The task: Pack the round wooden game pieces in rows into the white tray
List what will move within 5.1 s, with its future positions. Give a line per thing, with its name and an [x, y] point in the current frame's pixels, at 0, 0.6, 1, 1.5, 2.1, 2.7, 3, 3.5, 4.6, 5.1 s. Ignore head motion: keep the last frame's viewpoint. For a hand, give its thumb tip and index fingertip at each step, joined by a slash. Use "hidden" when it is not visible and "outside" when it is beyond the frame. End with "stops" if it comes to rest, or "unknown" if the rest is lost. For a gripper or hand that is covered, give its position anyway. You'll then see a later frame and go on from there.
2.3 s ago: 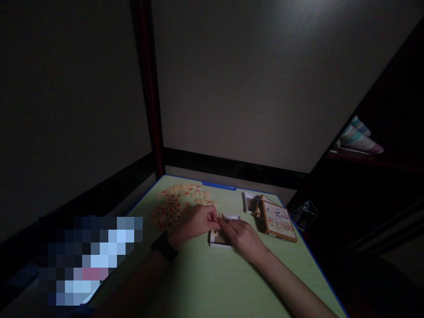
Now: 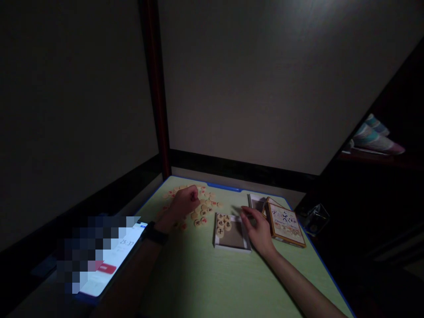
round wooden game piece: hidden hidden hidden hidden hidden hidden hidden hidden [194, 204] [202, 205]
left hand: [193, 202]/[194, 201] [193, 215]/[196, 215] [193, 214]/[195, 216] [193, 216]/[195, 216] [194, 214]/[192, 218] [196, 216]/[194, 222] [181, 195]/[184, 200] unknown
right hand: [243, 214]/[241, 210] [244, 214]/[240, 214] [244, 216]/[240, 215] [244, 216]/[240, 216] [244, 218]/[240, 215] [244, 217]/[240, 215] [244, 216]/[241, 214] [198, 209]/[189, 214] [196, 207]/[191, 202] [204, 209]/[197, 204]

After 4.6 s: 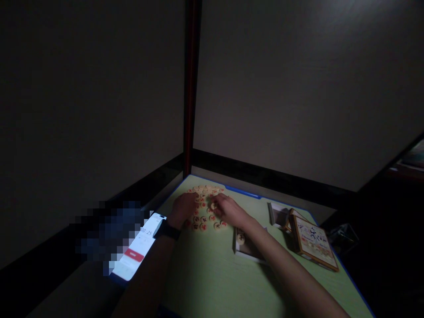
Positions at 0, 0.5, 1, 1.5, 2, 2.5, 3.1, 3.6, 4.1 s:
round wooden game piece: [213, 206] [223, 207] [223, 206] [225, 204] [228, 206] hidden hidden hidden hidden
round wooden game piece: hidden hidden [208, 199] [211, 199] [214, 199] [217, 198] stops
left hand: [196, 203]/[198, 199] [198, 199]/[199, 200] [206, 201]/[212, 197] [209, 205]/[208, 207] [217, 203]/[216, 209] [221, 200]/[221, 199] [217, 201]/[216, 194] stops
right hand: [216, 209]/[210, 203] [224, 212]/[218, 206] [223, 210]/[217, 204] [224, 205]/[222, 204] [222, 208]/[227, 208] [226, 212]/[225, 206] [226, 215]/[221, 217] [222, 210]/[219, 211] [223, 213]/[219, 211]

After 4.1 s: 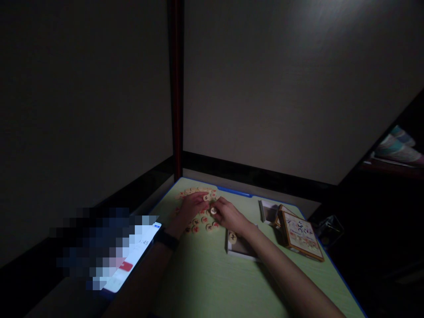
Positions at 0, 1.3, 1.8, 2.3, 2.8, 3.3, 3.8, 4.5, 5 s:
round wooden game piece: [207, 197] [214, 205] hidden hidden hidden hidden hidden hidden hidden
left hand: [210, 204]/[208, 196] [216, 204]/[214, 206] [223, 208]/[220, 210] [234, 220]/[233, 225] [233, 220]/[235, 224] [233, 219]/[236, 220] [236, 221]/[232, 226] [230, 252]/[225, 246] [227, 229]/[220, 230]
right hand: [215, 214]/[211, 212] [216, 210]/[211, 203] [248, 248]/[249, 248] [245, 249]/[245, 248] [244, 245]/[244, 246] [244, 238]/[243, 238] [245, 241]/[242, 237] [245, 244]/[239, 243] [246, 243]/[240, 241]

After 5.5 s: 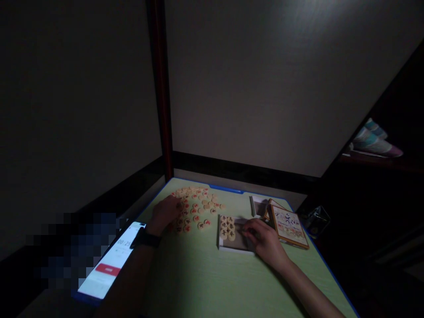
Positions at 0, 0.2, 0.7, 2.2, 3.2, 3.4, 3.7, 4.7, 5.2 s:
round wooden game piece: hidden hidden hidden [193, 193] [202, 198] [204, 199] [221, 209] hidden hidden
round wooden game piece: hidden hidden hidden hidden [190, 200] [196, 201] [209, 209] [218, 216] [216, 214]
left hand: [179, 206]/[180, 208] [181, 210]/[181, 213] [181, 209]/[180, 207] [184, 212]/[184, 210] [189, 202]/[192, 201] [198, 203]/[197, 204] [214, 211]/[213, 206] [222, 216]/[220, 217] [218, 211]/[218, 211]
right hand: [246, 231]/[244, 232] [246, 230]/[244, 231] [221, 203]/[214, 201] [197, 196]/[193, 197] [202, 204]/[197, 200] [200, 207]/[203, 200] [212, 216]/[218, 210] [213, 221]/[216, 215] [218, 219]/[215, 212]

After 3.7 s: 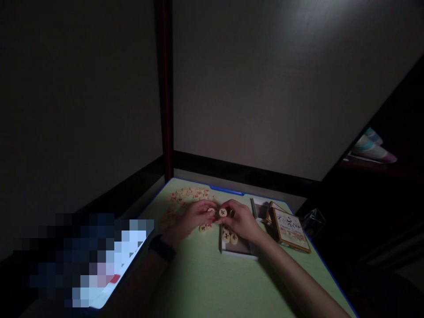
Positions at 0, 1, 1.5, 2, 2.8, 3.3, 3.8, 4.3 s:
round wooden game piece: [223, 212] hidden hidden hidden [237, 246] [234, 248] hidden hidden
round wooden game piece: [211, 211] [221, 219] [219, 217] [219, 218] hidden hidden hidden [224, 236]
left hand: [217, 214]/[215, 209] [225, 219]/[223, 220] [222, 214]/[221, 214] [223, 217]/[218, 213] [226, 239]/[224, 232] [226, 241]/[223, 234] [226, 241]/[224, 234] [226, 239]/[223, 228]
right hand: [215, 219]/[220, 212] [216, 224]/[219, 218] [220, 222]/[218, 214] [220, 224]/[219, 218] [243, 250]/[238, 250] [246, 252]/[237, 252] [241, 249]/[233, 244] [231, 245]/[226, 234]

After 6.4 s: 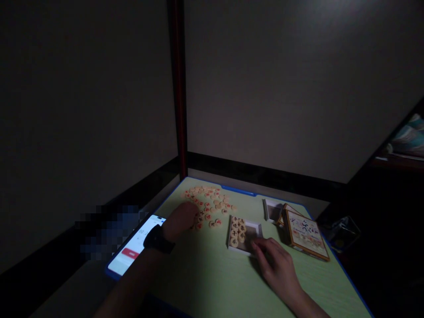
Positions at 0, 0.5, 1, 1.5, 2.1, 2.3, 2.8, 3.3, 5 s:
round wooden game piece: hidden hidden [234, 226] [252, 240] [245, 245] [244, 245] [243, 246] [243, 246] hidden
left hand: [193, 219]/[195, 224] [202, 218]/[204, 218] [231, 228]/[235, 227] [234, 246]/[231, 236] [231, 250]/[227, 245] [232, 252]/[227, 245] [194, 219]/[195, 218] [198, 220]/[198, 221] [247, 243]/[254, 237]
right hand: [255, 246]/[252, 245] [256, 246]/[252, 246] [251, 237]/[249, 233] [254, 240]/[255, 242] [249, 246]/[247, 252] [247, 247]/[246, 254] [254, 240]/[253, 246] [254, 241]/[253, 247] [248, 240]/[251, 234]

